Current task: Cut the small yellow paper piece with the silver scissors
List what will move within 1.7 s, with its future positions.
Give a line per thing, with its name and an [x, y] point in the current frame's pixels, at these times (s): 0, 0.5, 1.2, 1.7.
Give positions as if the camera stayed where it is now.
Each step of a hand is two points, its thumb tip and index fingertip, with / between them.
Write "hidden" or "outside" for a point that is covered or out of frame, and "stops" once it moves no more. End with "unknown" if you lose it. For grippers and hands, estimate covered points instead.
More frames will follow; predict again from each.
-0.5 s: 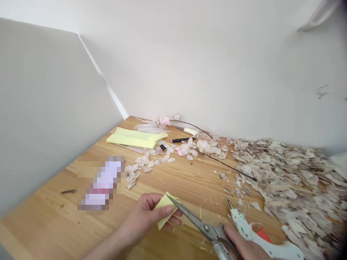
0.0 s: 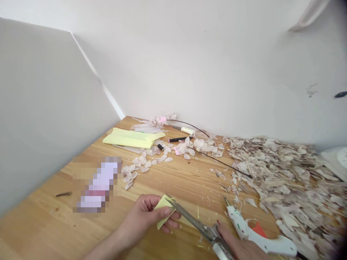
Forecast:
small yellow paper piece: [164, 211] [164, 208] [163, 201] [145, 179]
silver scissors: hidden [204, 227] [224, 229] [200, 232]
left hand: [173, 208]/[177, 213] [173, 207]/[176, 210] [169, 201]/[173, 197] [150, 179]/[154, 173]

